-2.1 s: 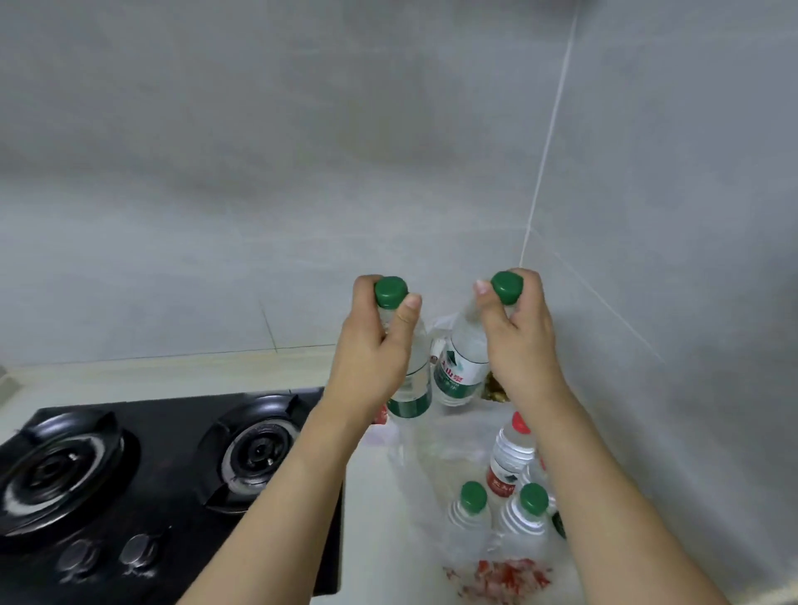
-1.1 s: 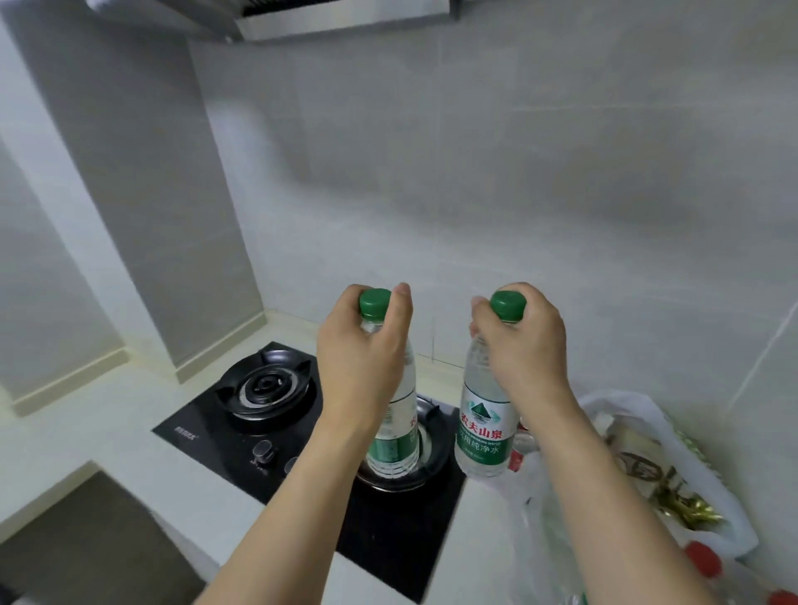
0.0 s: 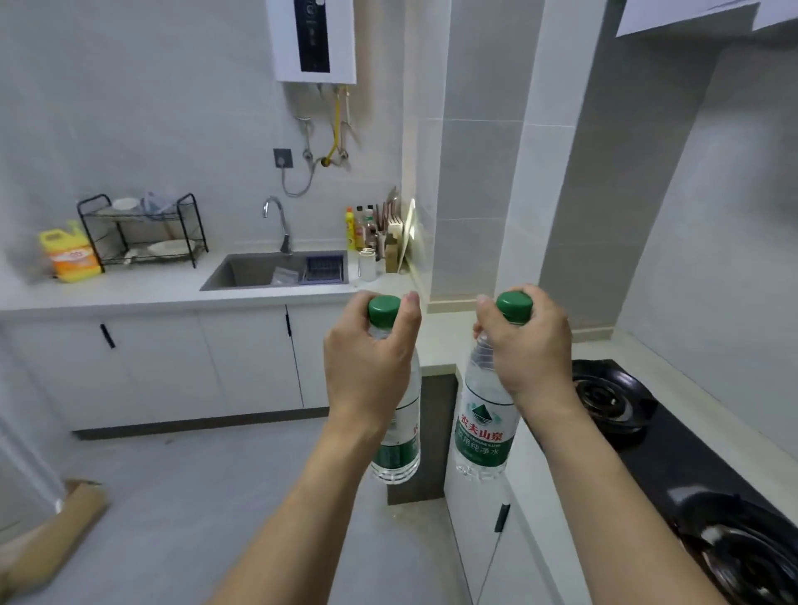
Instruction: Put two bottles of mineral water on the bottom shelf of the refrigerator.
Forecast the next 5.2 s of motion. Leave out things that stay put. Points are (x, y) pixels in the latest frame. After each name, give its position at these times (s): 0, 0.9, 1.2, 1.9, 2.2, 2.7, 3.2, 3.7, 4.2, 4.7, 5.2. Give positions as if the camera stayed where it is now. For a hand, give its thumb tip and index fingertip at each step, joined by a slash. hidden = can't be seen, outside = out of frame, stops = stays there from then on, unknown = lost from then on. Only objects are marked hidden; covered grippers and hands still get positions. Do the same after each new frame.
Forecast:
green-capped water bottle: (399, 405) (50, 543) outside hidden hidden hidden hidden hidden hidden hidden hidden
green-capped water bottle: (489, 399) (189, 444) outside hidden hidden hidden hidden hidden hidden hidden hidden
left hand: (414, 291)/(408, 314) outside/(1, 429) outside unknown
right hand: (479, 294)/(489, 315) (123, 338)/(144, 351) outside unknown

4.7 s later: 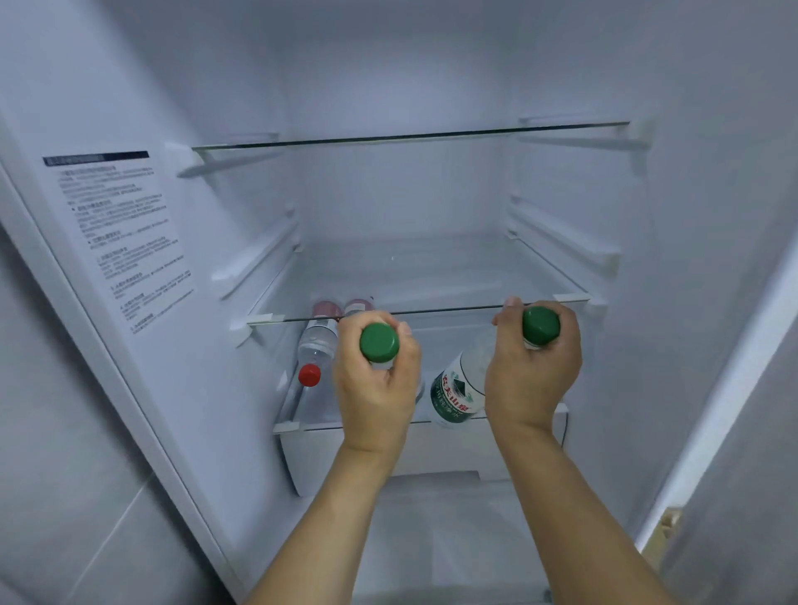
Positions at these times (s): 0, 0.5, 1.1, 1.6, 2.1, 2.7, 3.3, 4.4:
green-capped water bottle: (391, 368) (392, 355) (391, 344) (394, 330) (394, 319) (389, 317) (388, 317) (391, 339)
green-capped water bottle: (474, 374) (467, 353) (455, 344) (453, 340) (441, 335) (426, 324) (423, 328) (428, 335)
left hand: (399, 321)/(393, 327) (412, 335)/(403, 335) (407, 354)/(397, 337) (416, 352)/(408, 332) (407, 362)/(411, 332) (398, 347)/(400, 327) (399, 344)/(401, 325) (379, 366)/(361, 341)
right hand: (516, 295)/(521, 313) (506, 298)/(512, 308) (481, 314)/(484, 319) (468, 325)/(470, 319) (441, 359)/(452, 316) (427, 364)/(428, 316) (434, 344)/(436, 315) (431, 366)/(441, 335)

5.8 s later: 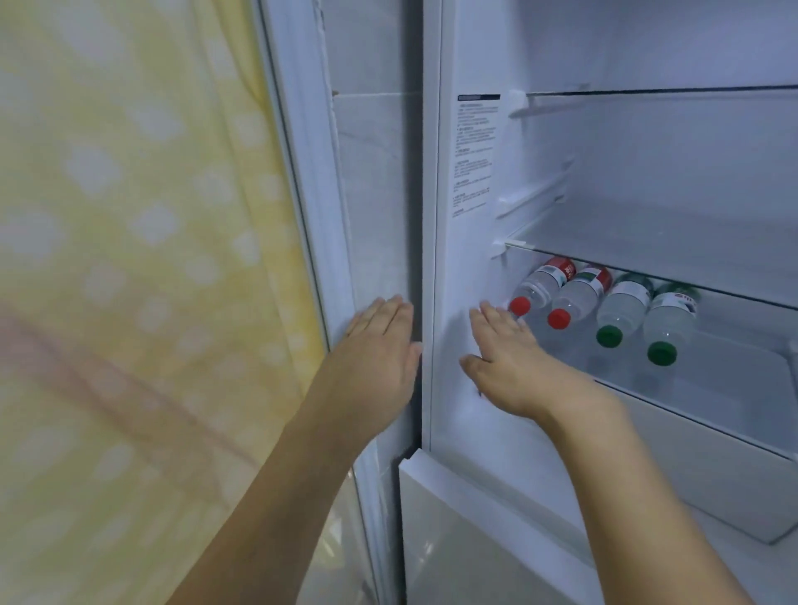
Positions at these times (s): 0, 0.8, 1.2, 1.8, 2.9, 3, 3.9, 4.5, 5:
left hand: (415, 336)/(408, 293) (91, 494)/(59, 410) outside unknown
right hand: (468, 349)/(474, 300) (209, 466)/(216, 380) outside/(1, 480) outside unknown

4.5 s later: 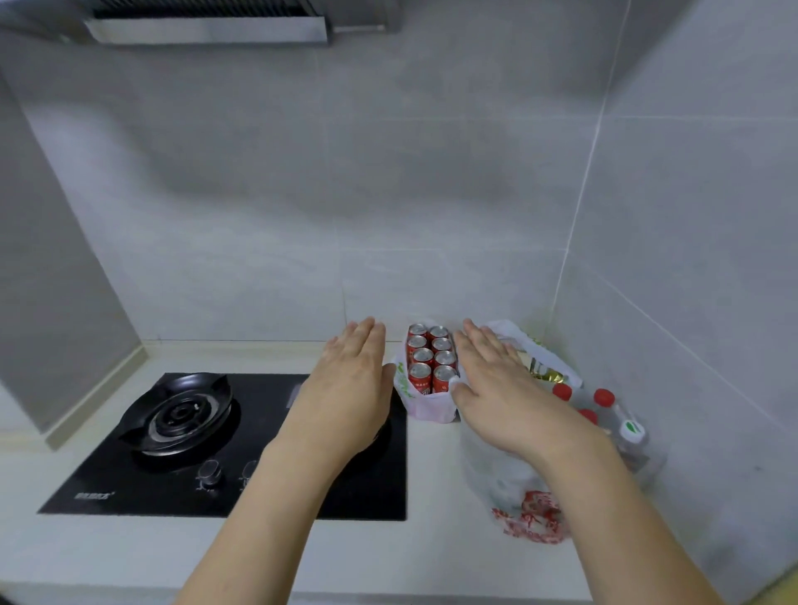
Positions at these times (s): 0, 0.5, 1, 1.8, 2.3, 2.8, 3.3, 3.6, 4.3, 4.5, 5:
green-capped water bottle: (513, 461) (513, 461) (513, 461) (529, 451) (511, 441) (509, 371) (428, 279) (353, 290) (228, 336) (200, 366) outside
red-capped water bottle: (554, 416) (554, 416) (554, 416) (549, 412) (543, 421) (541, 371) (485, 291) (419, 301) (306, 322) (281, 341) (143, 443)
left hand: (389, 354)/(378, 310) (368, 310)/(364, 279) (467, 325)/(466, 304) (535, 446)/(513, 427) (518, 408)/(508, 405) (522, 347)/(509, 344) (441, 219)/(431, 228) (351, 214)/(345, 225) (212, 258)/(208, 264) (173, 282)/(169, 291) outside
right hand: (456, 371)/(456, 319) (426, 322)/(429, 287) (523, 338)/(529, 309) (559, 387)/(560, 389) (544, 398)/(547, 393) (535, 340)/(548, 345) (491, 228)/(497, 236) (415, 224)/(424, 244) (277, 250)/(288, 264) (241, 267)/(254, 280) (36, 351)/(68, 366)

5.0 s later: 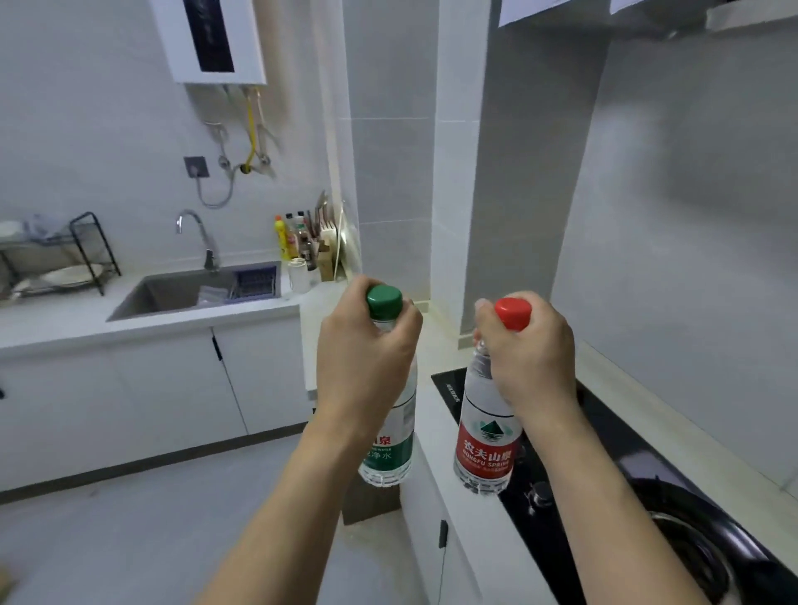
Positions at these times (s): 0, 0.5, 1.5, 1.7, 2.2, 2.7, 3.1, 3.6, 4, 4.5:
green-capped water bottle: (391, 405) (114, 447) outside outside hidden hidden hidden hidden hidden hidden
red-capped water bottle: (489, 409) (254, 418) outside outside hidden hidden hidden hidden hidden hidden
left hand: (413, 299)/(405, 309) (112, 319)/(96, 334) outside outside unknown
right hand: (482, 297)/(489, 319) (216, 304)/(232, 315) outside outside unknown

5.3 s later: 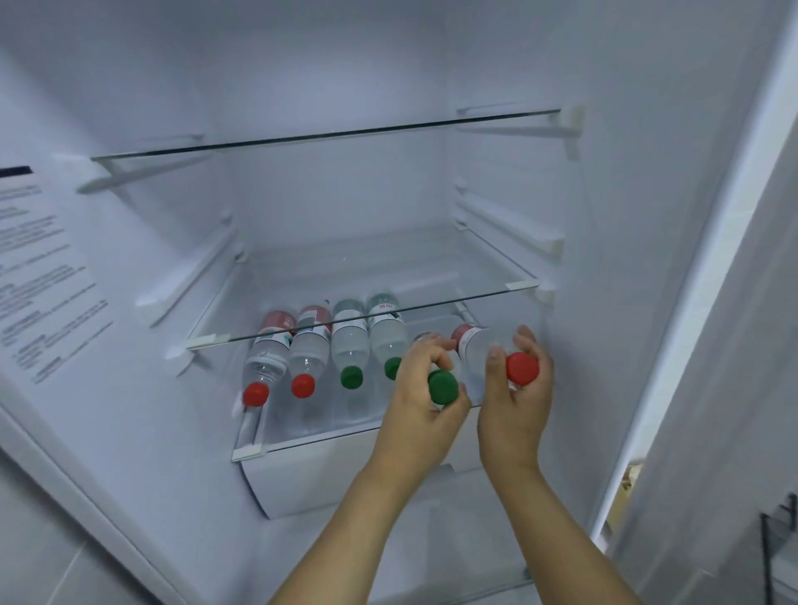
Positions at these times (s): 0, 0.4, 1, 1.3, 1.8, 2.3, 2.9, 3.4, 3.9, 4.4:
green-capped water bottle: (435, 362) (429, 343) (424, 327) (423, 325) (423, 325) (423, 325) (423, 325) (423, 325) (423, 325) hidden
red-capped water bottle: (484, 352) (478, 341) (461, 321) (456, 313) (457, 312) (453, 323) (453, 323) (453, 323) (453, 323) hidden
left hand: (466, 388)/(460, 368) (451, 376)/(438, 327) (444, 366)/(434, 333) (435, 359)/(428, 337) (434, 359)/(427, 335) (417, 364)/(402, 342) (344, 399)/(320, 362) (245, 455)/(216, 407) outside unknown
right hand: (496, 348)/(513, 332) (483, 366)/(498, 344) (471, 348)/(482, 326) (472, 339)/(480, 321) (472, 340)/(479, 322) (463, 362)/(472, 347) (396, 398)/(412, 346) (318, 438)/(321, 374) outside/(123, 516) outside

